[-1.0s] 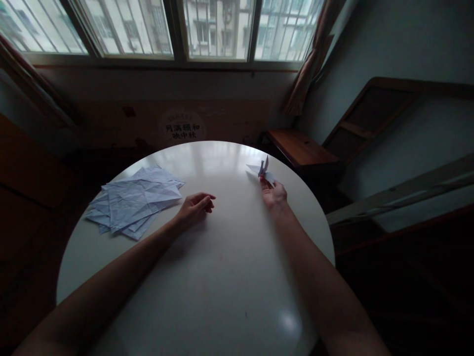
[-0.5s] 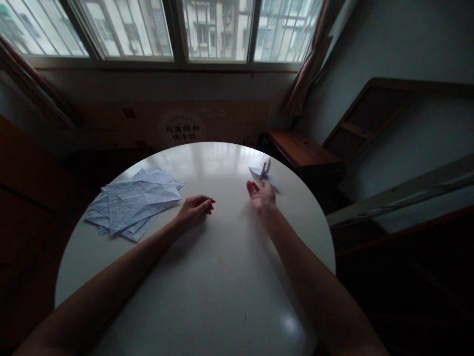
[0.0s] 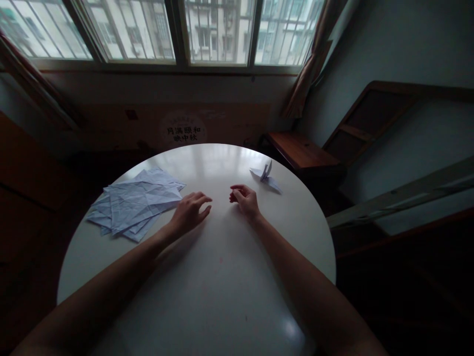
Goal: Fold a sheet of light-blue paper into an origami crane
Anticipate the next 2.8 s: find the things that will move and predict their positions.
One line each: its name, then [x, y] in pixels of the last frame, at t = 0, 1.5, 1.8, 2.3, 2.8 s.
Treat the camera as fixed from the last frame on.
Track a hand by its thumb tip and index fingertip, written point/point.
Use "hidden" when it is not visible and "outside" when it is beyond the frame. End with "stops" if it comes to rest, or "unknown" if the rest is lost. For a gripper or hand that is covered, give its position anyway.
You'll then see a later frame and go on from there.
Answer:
creased light-blue paper sheet: [139, 202] [221, 207] [221, 207] [219, 207] [218, 203]
left hand: [209, 207]/[211, 204] [218, 215]/[218, 199] [219, 216]/[218, 199] [219, 217]/[225, 207] [223, 227]/[225, 216]
right hand: [232, 190]/[232, 188] [217, 205]/[219, 194] [224, 202]/[229, 190] unknown

